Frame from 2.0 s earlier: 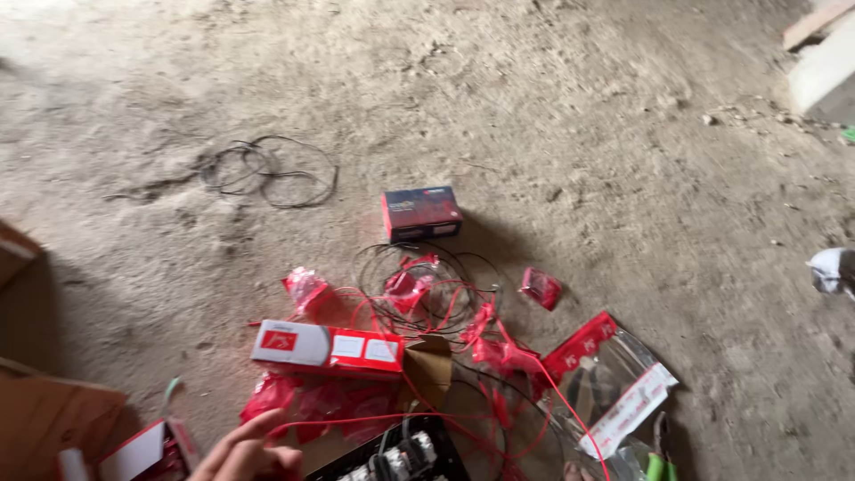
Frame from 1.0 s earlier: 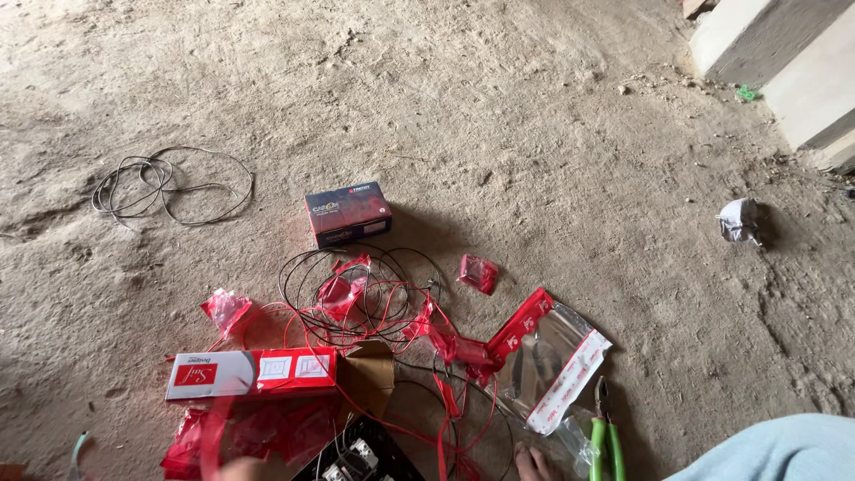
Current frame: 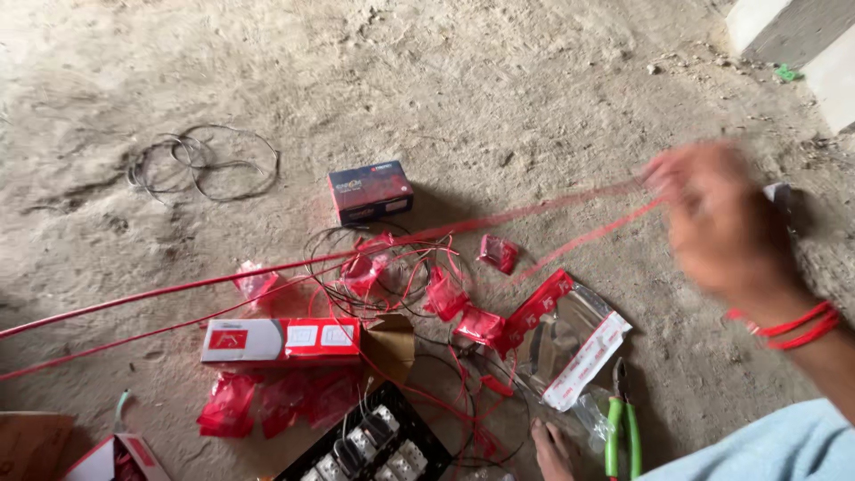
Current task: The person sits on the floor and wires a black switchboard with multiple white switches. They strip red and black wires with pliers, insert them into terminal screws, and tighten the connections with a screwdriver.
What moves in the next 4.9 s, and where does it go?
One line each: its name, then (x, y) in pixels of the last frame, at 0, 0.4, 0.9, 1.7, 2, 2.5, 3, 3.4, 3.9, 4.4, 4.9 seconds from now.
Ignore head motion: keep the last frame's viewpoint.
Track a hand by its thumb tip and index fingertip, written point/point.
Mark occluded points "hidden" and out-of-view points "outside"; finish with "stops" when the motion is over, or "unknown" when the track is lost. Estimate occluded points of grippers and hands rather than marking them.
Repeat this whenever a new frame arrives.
red wire: (427, 237) (516, 188) (438, 346) (418, 345) (417, 369) (404, 372) (385, 385) (383, 384) (380, 371) (324, 383) (344, 346)
left hand: (102, 422)/(147, 410) (180, 405)/(218, 395) (299, 419)/(303, 380) (343, 415)/(362, 384) (361, 448)/(375, 420) (356, 435)/(372, 414) (347, 434)/(354, 412) (344, 435)/(353, 416) (333, 429)/(343, 413) (336, 427)/(339, 397) (350, 383)/(355, 353)
right hand: (655, 181)/(648, 178) (605, 225)/(606, 255) (514, 310)/(516, 315) (492, 349)/(503, 335) (487, 353)/(487, 340) (489, 355)/(486, 342) (487, 354)/(477, 337) (486, 353)/(483, 334) (485, 348)/(481, 328) (508, 342)/(496, 318) (510, 367)/(497, 353)

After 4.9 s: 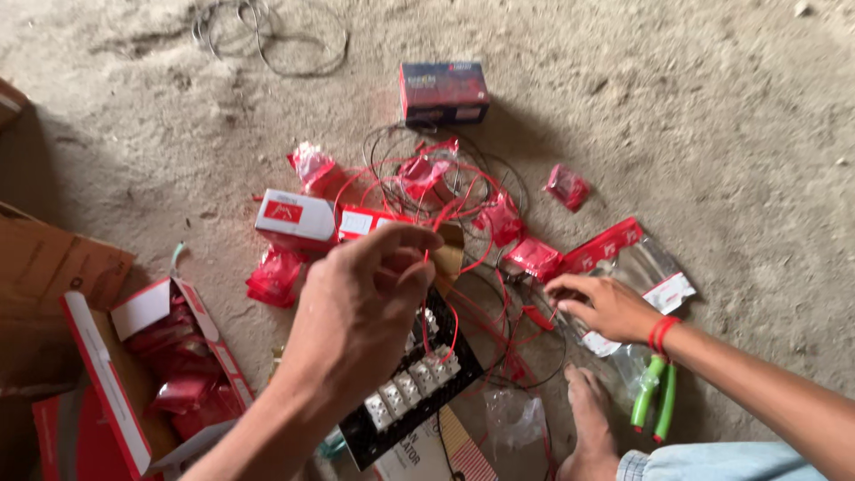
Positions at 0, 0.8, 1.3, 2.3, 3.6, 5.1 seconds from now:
red wire: (448, 211) (427, 210) stops
red-handled wire stripper: (540, 313) (509, 258) (363, 127) (516, 154) (524, 210) (506, 281)
left hand: (427, 265)/(434, 238) (439, 252)/(420, 249) (372, 163)/(404, 183) (508, 163)/(529, 195) (530, 223)/(502, 246) (380, 345)/(384, 341)
right hand: (563, 308)/(551, 291) (507, 259)/(507, 272) (504, 205)/(483, 202) (582, 353)/(580, 347) (582, 223)/(564, 197) (519, 286)/(519, 283)

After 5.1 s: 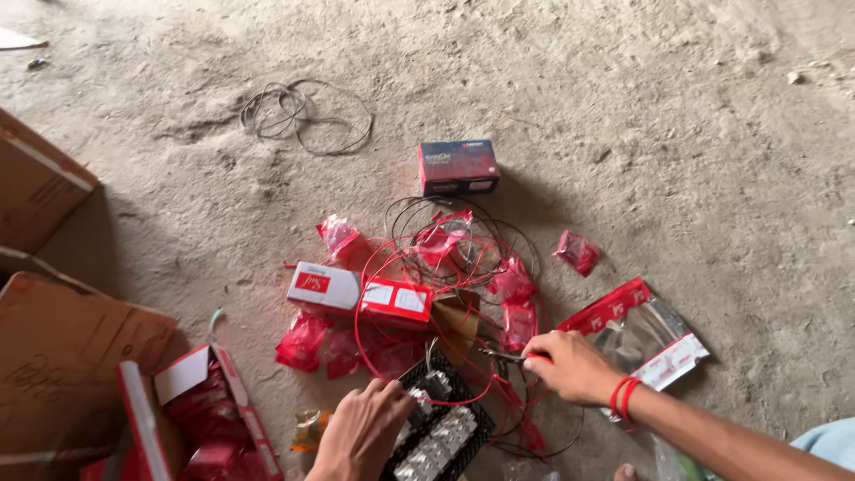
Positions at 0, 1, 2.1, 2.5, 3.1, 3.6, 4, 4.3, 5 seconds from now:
red wire: (358, 307) (354, 332) (362, 320) (396, 264) (450, 256) (457, 293) (457, 288) (462, 291) (382, 260)
black switchboard with white switches: (430, 425) (430, 425) (421, 422) (426, 367) (456, 322) (462, 364) (470, 368) (474, 372) (479, 369)
left hand: (393, 420)/(397, 416) (407, 414)/(409, 409) (380, 442)/(366, 437) (355, 349)/(352, 341) (366, 350)/(371, 340) (354, 367)/(365, 356) (352, 362)/(362, 356) (358, 359)/(368, 354) (366, 352)/(379, 352)
right hand: (526, 362)/(527, 357) (526, 355)/(514, 341) (477, 386)/(458, 376) (514, 339)/(492, 335) (542, 357)/(526, 342) (522, 389)/(507, 371) (532, 409)/(527, 393) (529, 423)/(520, 402) (538, 405)/(527, 389)

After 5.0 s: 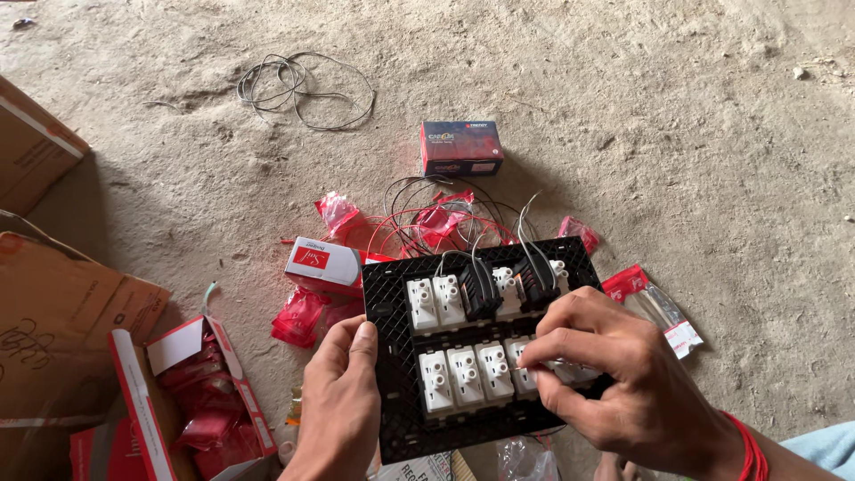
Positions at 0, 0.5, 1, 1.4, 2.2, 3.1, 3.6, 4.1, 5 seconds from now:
red wire: (390, 227) (389, 227) (400, 224) (410, 214) (385, 307) stops
black switchboard with white switches: (484, 345) (479, 345) (495, 351) (506, 357) (525, 346) (527, 328) (582, 290) (638, 293) (653, 354)
left hand: (367, 327)/(379, 328) (357, 327)/(370, 325) (372, 321)/(381, 322) (376, 312)/(386, 317) (395, 294)/(405, 304) (409, 247)/(407, 258) (453, 176)/(450, 188) (485, 203)/(481, 200) outside
right hand: (544, 379)/(535, 363) (554, 340)/(551, 325) (531, 321)/(536, 307) (525, 333)/(518, 291) (505, 333)/(525, 237) (519, 305)/(536, 249) (579, 256)/(605, 207) (620, 276)/(656, 208) (650, 342)/(697, 266)

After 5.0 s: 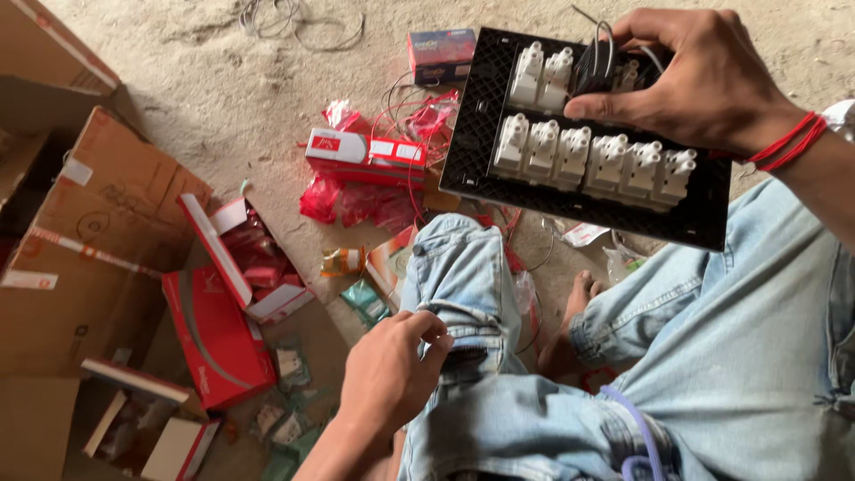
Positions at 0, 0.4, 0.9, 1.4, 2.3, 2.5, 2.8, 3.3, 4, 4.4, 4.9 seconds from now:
black switchboard with white switches: (588, 136) (589, 157) (573, 166) (554, 180) (547, 180) (538, 186) (535, 188) (531, 187) (535, 191) (534, 183) (544, 175)
left hand: (448, 336)/(438, 330) (465, 304)/(447, 308) (463, 328)/(473, 307) (475, 330)/(462, 298) (487, 335)/(470, 334) (485, 339)/(471, 332) (482, 327)/(468, 315) (481, 323)/(454, 324) (516, 312)/(492, 313) (507, 261)/(480, 297) (546, 278)/(497, 321)
right hand: (581, 117)/(616, 62) (581, 137)/(611, 86) (560, 151)/(588, 101) (541, 165)/(567, 115) (533, 164)/(550, 111) (524, 169)/(539, 114) (521, 171)/(535, 118) (518, 169)/(536, 121) (524, 175)/(539, 128) (522, 167)/(536, 114) (534, 158)/(551, 114)

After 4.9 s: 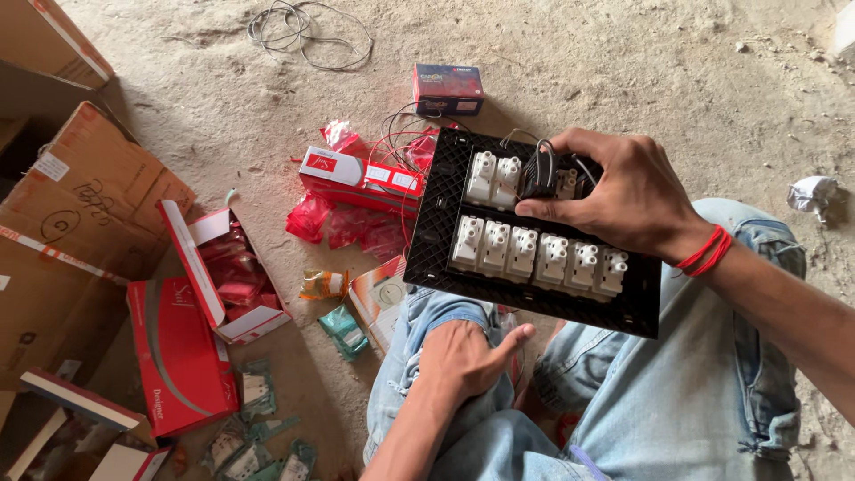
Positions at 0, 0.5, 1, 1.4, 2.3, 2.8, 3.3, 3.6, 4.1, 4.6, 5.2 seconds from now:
black switchboard with white switches: (534, 230) (535, 232) (536, 230) (537, 235) (543, 226) (542, 232) (543, 239) (542, 239) (544, 238) (547, 244) (537, 247)
left hand: (527, 327)/(474, 365) (524, 321)/(472, 359) (520, 313)/(467, 350) (515, 311)/(472, 325) (497, 294)/(454, 322) (488, 292)/(447, 326) (449, 287)/(420, 308) (452, 284)/(421, 308) (483, 302)/(448, 326) (485, 336)/(440, 345) (414, 356)/(420, 356)
right hand: (526, 213)/(546, 172) (526, 215)/(548, 169) (530, 213)/(551, 168) (531, 219)/(552, 173) (537, 210)/(560, 167) (533, 214)/(555, 173) (535, 221)/(556, 181) (534, 221)/(554, 182) (538, 221)/(559, 184) (539, 228)/(558, 190) (523, 229)/(542, 184)

